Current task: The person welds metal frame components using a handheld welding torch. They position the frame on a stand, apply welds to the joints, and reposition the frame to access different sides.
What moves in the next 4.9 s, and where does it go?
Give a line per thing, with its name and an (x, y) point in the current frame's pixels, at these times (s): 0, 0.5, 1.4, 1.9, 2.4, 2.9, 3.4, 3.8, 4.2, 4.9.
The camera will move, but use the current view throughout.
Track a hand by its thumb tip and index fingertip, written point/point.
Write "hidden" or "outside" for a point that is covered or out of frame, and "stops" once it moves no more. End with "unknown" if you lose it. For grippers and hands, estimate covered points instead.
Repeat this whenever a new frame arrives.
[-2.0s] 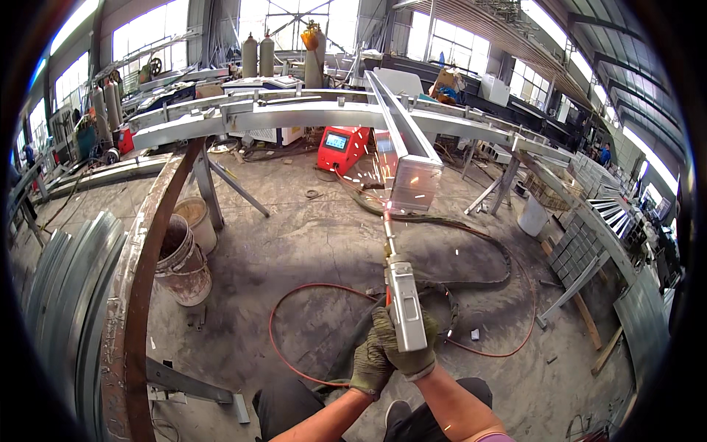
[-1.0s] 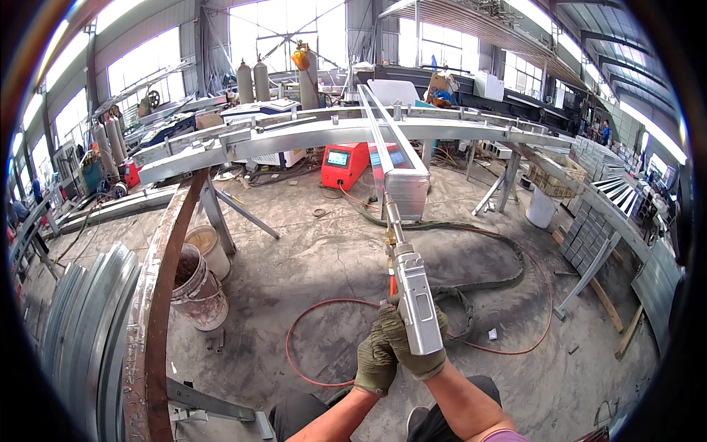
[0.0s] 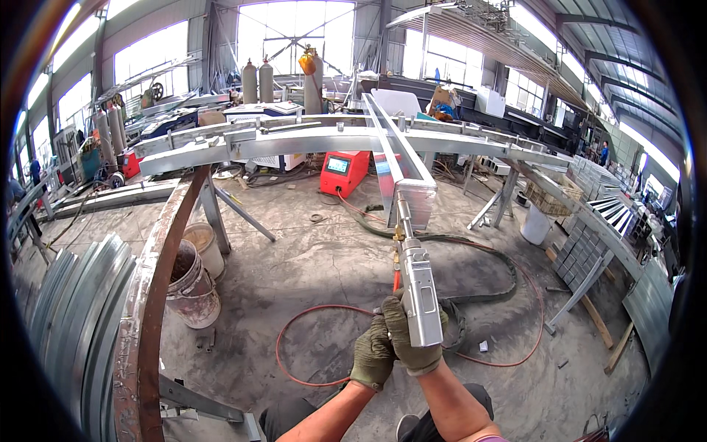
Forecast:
left hand: (393, 330)/(394, 317) (393, 327)/(394, 320) (395, 332)/(392, 320) (396, 333)/(394, 322) (397, 341)/(400, 333) stops
right hand: (389, 306)/(391, 303) (387, 303)/(392, 300) (387, 307)/(387, 300) (386, 311)/(389, 305) (380, 322)/(384, 309) (388, 317)/(397, 306) (387, 308)/(395, 303) (389, 308)/(390, 304) (390, 307)/(392, 304) (385, 321)/(391, 310)

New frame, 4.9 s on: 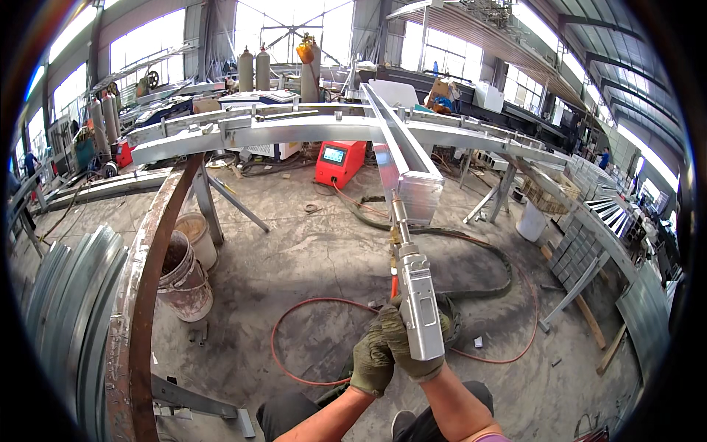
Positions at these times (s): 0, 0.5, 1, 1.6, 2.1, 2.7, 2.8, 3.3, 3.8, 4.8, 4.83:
right hand: (384, 319)/(390, 308) (388, 315)/(398, 303) (394, 305)/(395, 303) (392, 306)/(393, 305) (388, 313)/(392, 305) (389, 312)/(390, 309) (390, 314)/(391, 311) (396, 310)/(397, 308) (394, 308)/(396, 307) (389, 314)/(391, 308) (389, 313)/(391, 308)

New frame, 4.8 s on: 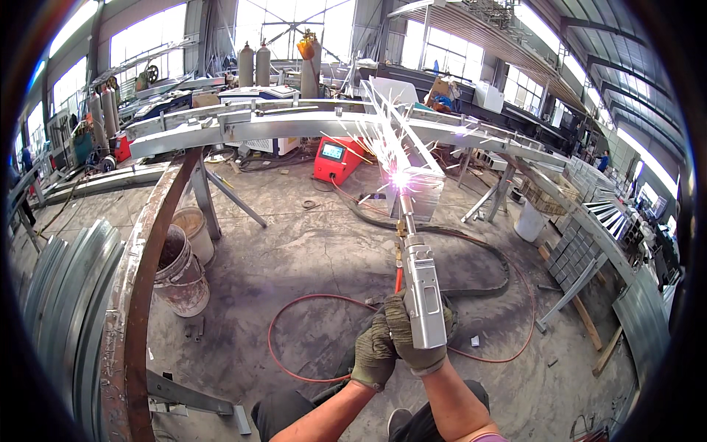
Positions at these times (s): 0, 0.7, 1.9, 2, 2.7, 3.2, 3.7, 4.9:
silver handheld welding torch: (422, 284) (429, 292) (423, 284) (423, 284) (423, 288) (422, 290) (434, 297) (421, 289)
left hand: (396, 334)/(397, 321) (400, 335)/(401, 331) (396, 336)/(400, 324) (397, 336)/(400, 325) (399, 337)/(400, 329) (396, 337)/(400, 330) (405, 343)/(408, 338) (400, 339)/(404, 322)

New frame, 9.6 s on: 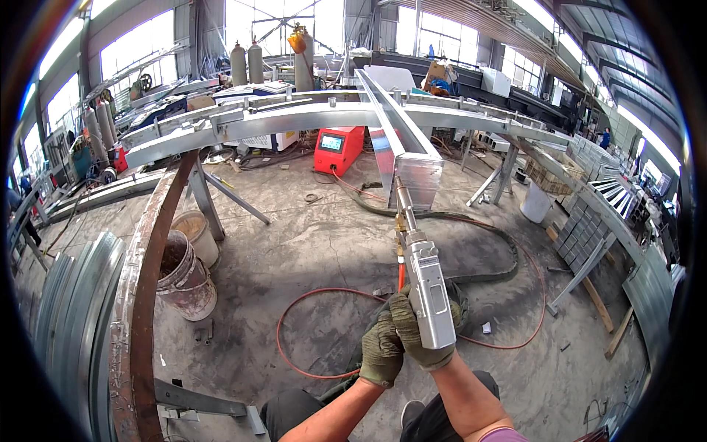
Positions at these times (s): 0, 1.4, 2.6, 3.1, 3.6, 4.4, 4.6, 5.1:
left hand: (403, 329)/(407, 322) (403, 331)/(406, 325) (197, 258)/(168, 233) (167, 277)/(138, 234) (157, 272)/(141, 234) stops
right hand: (398, 304)/(398, 298) (392, 313)/(395, 303) (409, 317)/(414, 308) (412, 304)/(417, 298) (407, 306)/(411, 299) stops

